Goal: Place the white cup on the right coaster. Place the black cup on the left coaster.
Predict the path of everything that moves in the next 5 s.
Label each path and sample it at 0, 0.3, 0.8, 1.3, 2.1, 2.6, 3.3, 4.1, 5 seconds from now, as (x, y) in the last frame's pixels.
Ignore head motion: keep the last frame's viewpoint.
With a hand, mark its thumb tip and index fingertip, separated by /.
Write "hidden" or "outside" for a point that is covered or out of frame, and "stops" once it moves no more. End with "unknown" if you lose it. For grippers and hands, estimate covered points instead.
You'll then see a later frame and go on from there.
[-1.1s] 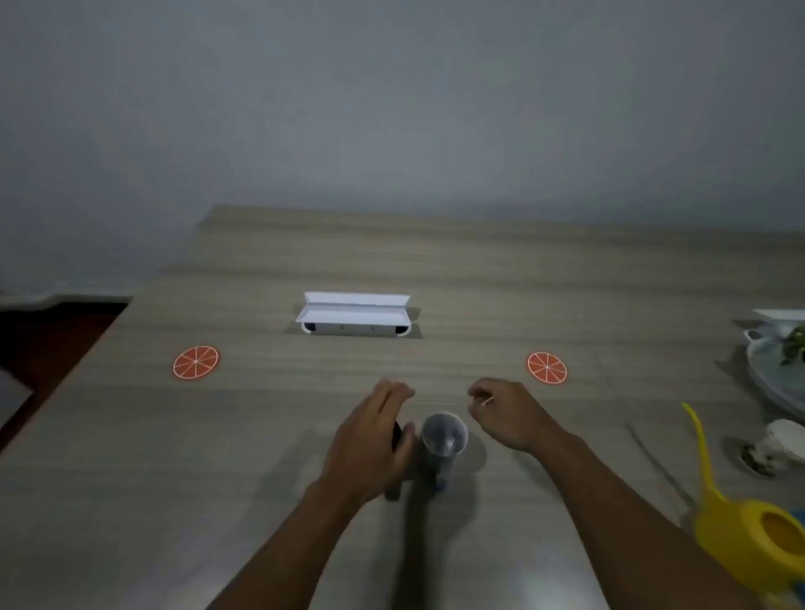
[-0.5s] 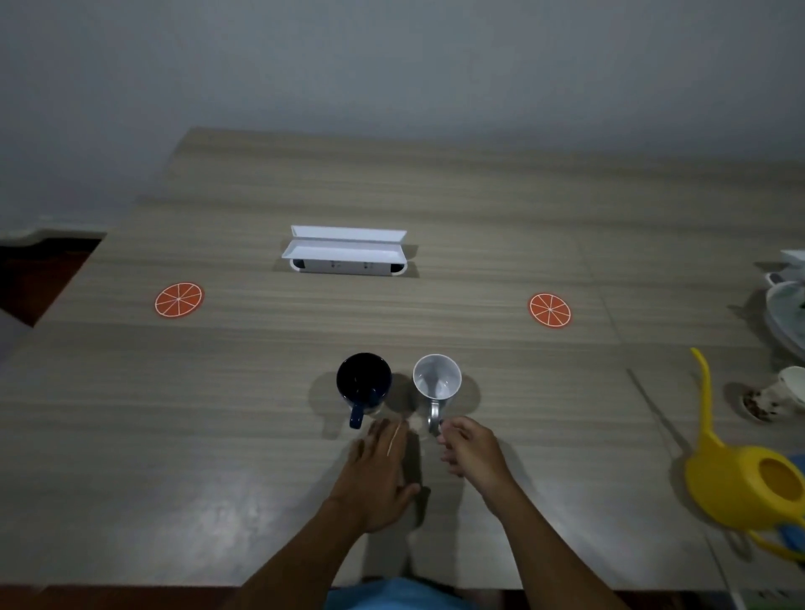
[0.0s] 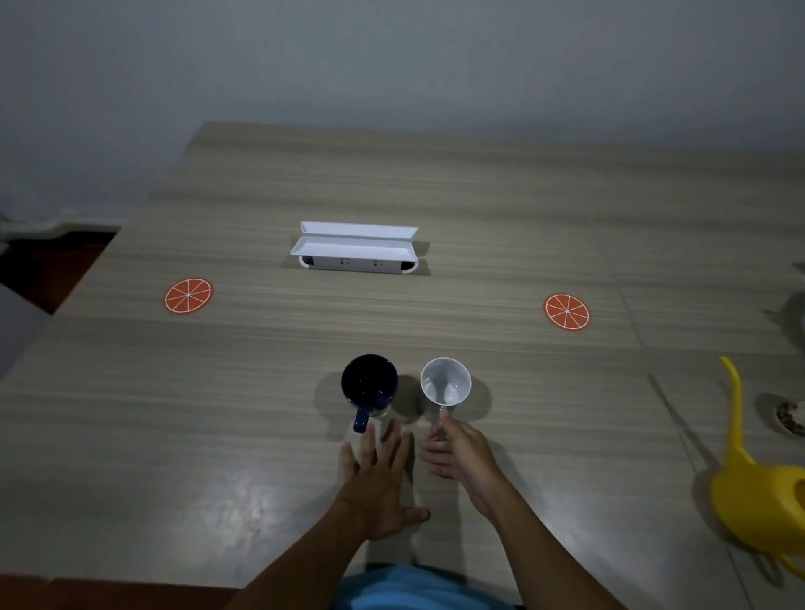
white cup: (445, 386) (460, 384) (532, 369) (580, 328) (593, 283) (589, 276) (589, 284) (584, 295) (584, 295)
left hand: (430, 512)/(405, 430) (431, 509)/(409, 429) (475, 475)/(457, 417) (533, 384)/(508, 343) (533, 375)/(510, 338) (534, 375)/(509, 338) (532, 376)/(508, 340) (461, 480)/(457, 438) (345, 429)/(363, 431)
right hand: (440, 411)/(428, 437) (460, 409)/(448, 437) (526, 395)/(512, 422) (578, 357)/(554, 375) (593, 312)/(577, 322) (591, 303)/(573, 314) (592, 313)/(570, 323) (503, 445)/(495, 441) (420, 491)/(454, 445)

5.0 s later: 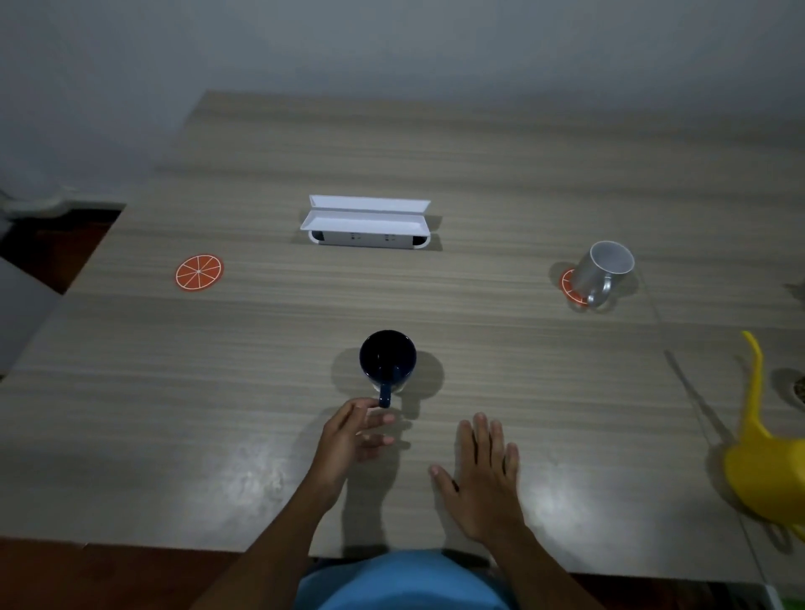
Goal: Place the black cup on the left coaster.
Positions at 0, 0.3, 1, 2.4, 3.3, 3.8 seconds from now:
black cup: (387, 361) (388, 361) (365, 363) (156, 278) (162, 239) (161, 243)
left hand: (363, 404)/(380, 405) (384, 388)/(406, 401) (353, 382)/(380, 412) (154, 300)/(161, 322) (162, 261)/(171, 281) (141, 290)/(155, 293)
right hand: (437, 463)/(469, 419) (436, 464)/(470, 419) (436, 461)/(469, 418) (251, 383)/(272, 350) stops

